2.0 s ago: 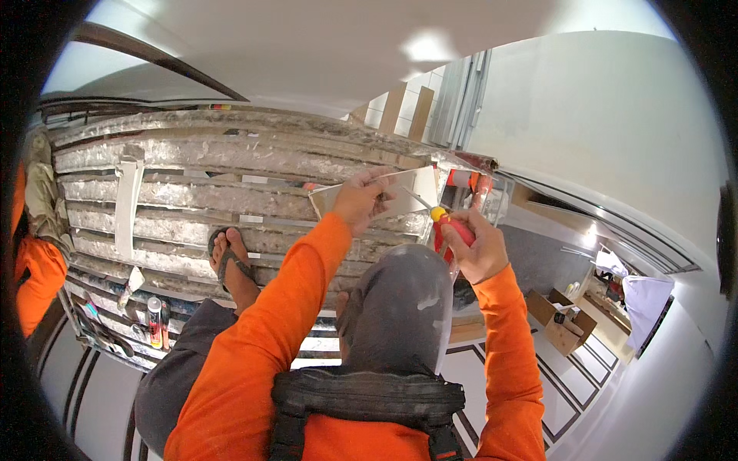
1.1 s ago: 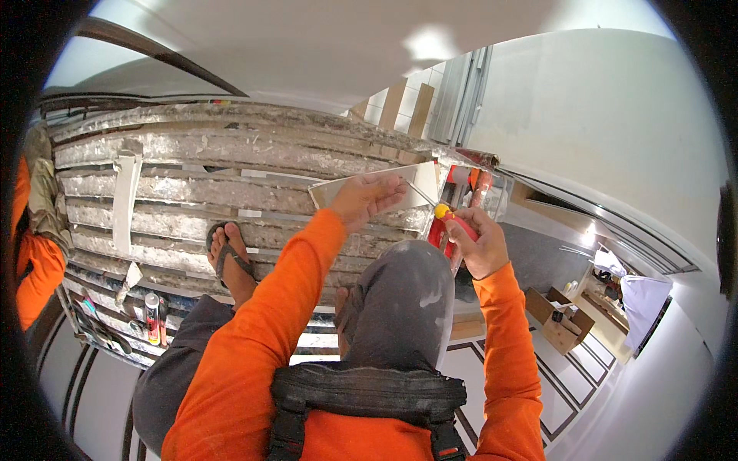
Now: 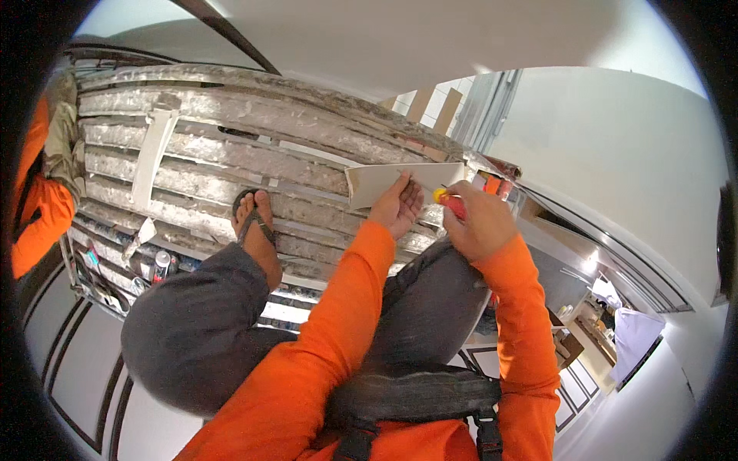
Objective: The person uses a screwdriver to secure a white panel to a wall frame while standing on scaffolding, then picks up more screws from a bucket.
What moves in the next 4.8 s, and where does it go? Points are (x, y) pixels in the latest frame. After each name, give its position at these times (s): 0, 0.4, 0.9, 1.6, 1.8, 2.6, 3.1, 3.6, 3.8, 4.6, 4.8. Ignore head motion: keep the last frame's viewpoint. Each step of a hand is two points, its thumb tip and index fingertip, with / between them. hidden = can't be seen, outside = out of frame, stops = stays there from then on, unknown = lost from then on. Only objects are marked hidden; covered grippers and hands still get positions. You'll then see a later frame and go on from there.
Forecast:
red and yellow screwdriver: (443, 196) (400, 218) (397, 222) (396, 215) (402, 212) (393, 212) (390, 214) (383, 212) (395, 210) stops
black screw: (398, 185) (386, 189) (387, 195) (390, 196) (390, 194) (382, 192) (383, 194) (382, 192) (385, 193) stops
left hand: (405, 174)/(412, 177) (381, 187)/(391, 191) (384, 196)/(393, 198) (386, 191)/(395, 192) (387, 190)/(396, 191) (387, 188)/(398, 189) (383, 193)/(393, 194) (382, 191)/(391, 189) (385, 193)/(394, 192) stops
right hand: (449, 209)/(455, 192) (404, 241)/(410, 218) (400, 238)/(404, 217) (396, 228)/(401, 212) (410, 218)/(417, 209) (398, 229)/(404, 218) (394, 223)/(401, 211) (390, 225)/(395, 205) (398, 224)/(403, 212) (394, 218)/(404, 208) (400, 231)/(402, 212)

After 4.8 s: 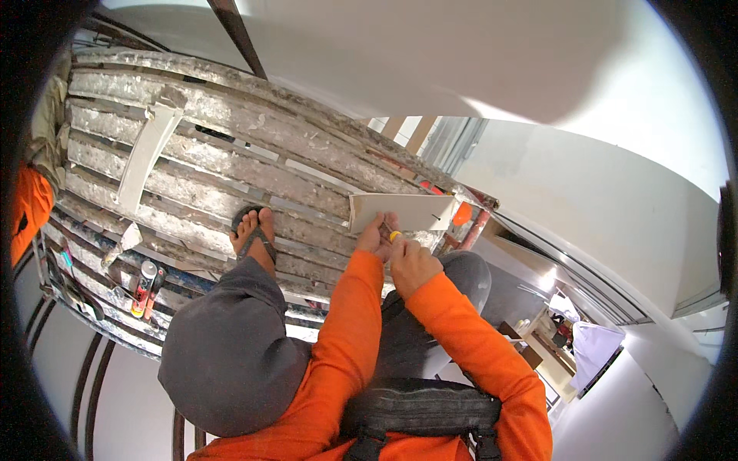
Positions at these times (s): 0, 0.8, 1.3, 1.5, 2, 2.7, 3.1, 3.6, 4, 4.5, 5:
red and yellow screwdriver: (395, 237) (418, 236) (524, 254) (523, 265) (518, 254) (637, 289) (551, 328) hidden hidden hidden (612, 329)
white drywall panel: (402, 211) (402, 213) (407, 206) (411, 216) (429, 198) (660, 286) (698, 220) hidden (673, 206) (663, 239) (671, 262)
black screw: (436, 217) (436, 217) (433, 216) (438, 226) (460, 198) (637, 288) (672, 227) hidden (656, 202) (645, 245) (653, 260)
black screw: (379, 214) (379, 215) hidden hidden hidden (626, 253) (675, 185) hidden (668, 184) (663, 208) (662, 221)
left hand: (377, 210)/(387, 212) (381, 226)/(367, 224) (368, 202)/(353, 179) (373, 217)/(357, 196) (382, 208)/(376, 188) (649, 259)/(657, 238) unknown
right hand: (398, 253)/(400, 236) (419, 245)/(430, 247) (522, 264)/(515, 251) (523, 272)/(520, 261) (510, 246)/(507, 243) (642, 280)/(647, 263) (558, 318)/(552, 312) (368, 283)/(368, 288) (356, 306)/(352, 310) (441, 313)/(437, 311) (621, 315)/(619, 312)

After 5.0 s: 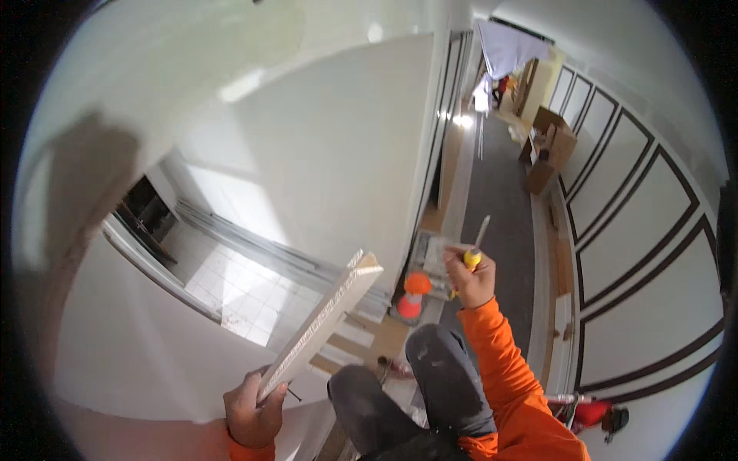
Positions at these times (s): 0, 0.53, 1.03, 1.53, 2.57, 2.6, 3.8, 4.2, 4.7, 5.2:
red and yellow screwdriver: (472, 259) (397, 268) (502, 74) outside hidden hidden hidden hidden outside outside
white drywall panel: (323, 323) (317, 329) (361, 59) hidden hidden hidden hidden hidden hidden hidden
black screw: (341, 322) (348, 322) (459, 94) hidden hidden hidden hidden hidden outside outside
black screw: (294, 395) (296, 401) (239, 236) hidden hidden hidden hidden hidden hidden hidden
left hand: (283, 386)/(274, 371) (289, 385)/(274, 376) (176, 240)/(107, 177) unknown
right hand: (448, 257)/(448, 247) (375, 291)/(369, 267) (476, 66)/(452, 55) outside unknown

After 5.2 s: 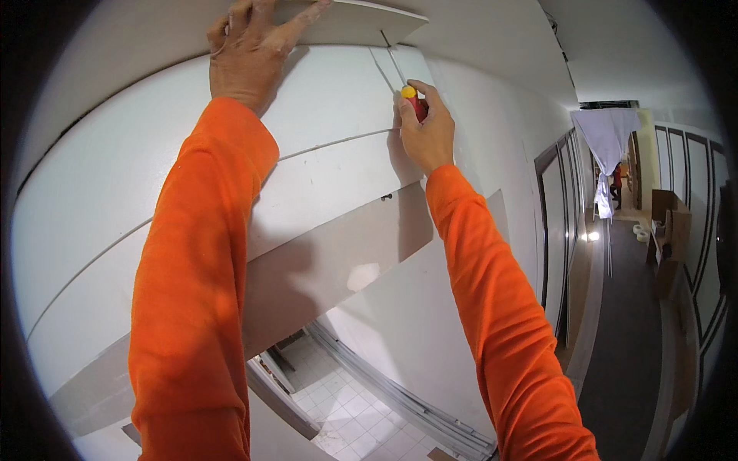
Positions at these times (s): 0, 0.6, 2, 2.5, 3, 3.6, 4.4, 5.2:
right hand: (406, 102)/(412, 86) (408, 102)/(413, 86) (404, 103)/(416, 98) (405, 101)/(407, 102) (417, 102)/(425, 99) (423, 94)/(414, 101) (412, 101)/(413, 107) (419, 101)/(408, 106)

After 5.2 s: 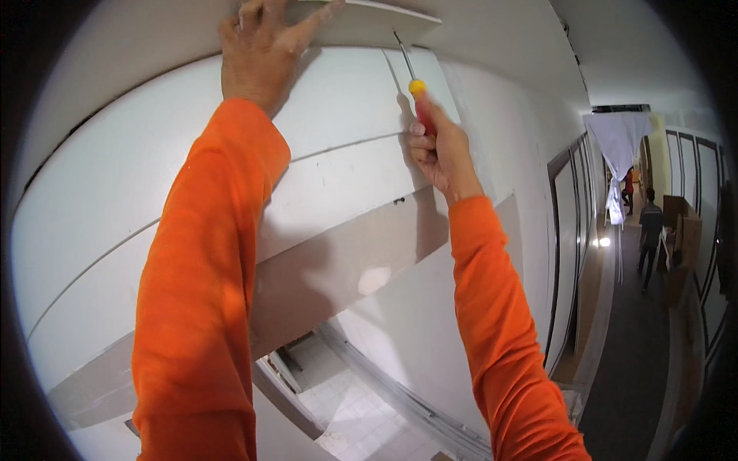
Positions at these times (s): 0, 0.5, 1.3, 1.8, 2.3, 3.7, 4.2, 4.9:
right hand: (433, 101)/(422, 105) (425, 105)/(418, 114) (435, 94)/(435, 98) (446, 92)/(430, 101) (433, 98)/(414, 106) (435, 95)/(420, 102) (427, 97)/(420, 104) (425, 92)/(427, 99)

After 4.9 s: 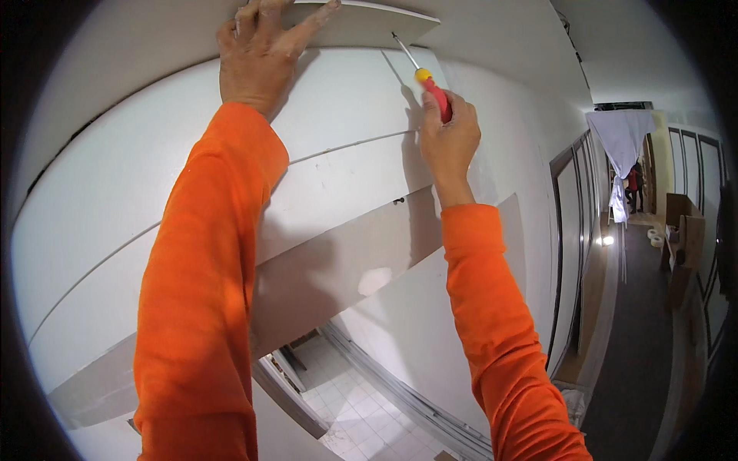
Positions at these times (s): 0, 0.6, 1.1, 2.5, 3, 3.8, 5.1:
red and yellow screwdriver: (424, 77) (418, 79) (417, 83) (416, 74) (417, 72) (381, 82) hidden
white drywall panel: (353, 24) (359, 24) (357, 29) (352, 24) (357, 23) (349, 35) (332, 24)
left hand: (311, 46)/(337, 6) (314, 46)/(343, 4) (315, 51)/(341, 10) (312, 45)/(336, 4) (314, 46)/(340, 5) (301, 35)/outside (291, 38)/(303, 24)
right hand: (427, 92)/(429, 99) (436, 91)/(437, 94) (438, 90)/(437, 94) (425, 94)/(433, 90) (440, 86)/(420, 94) (376, 101)/(378, 105) unknown

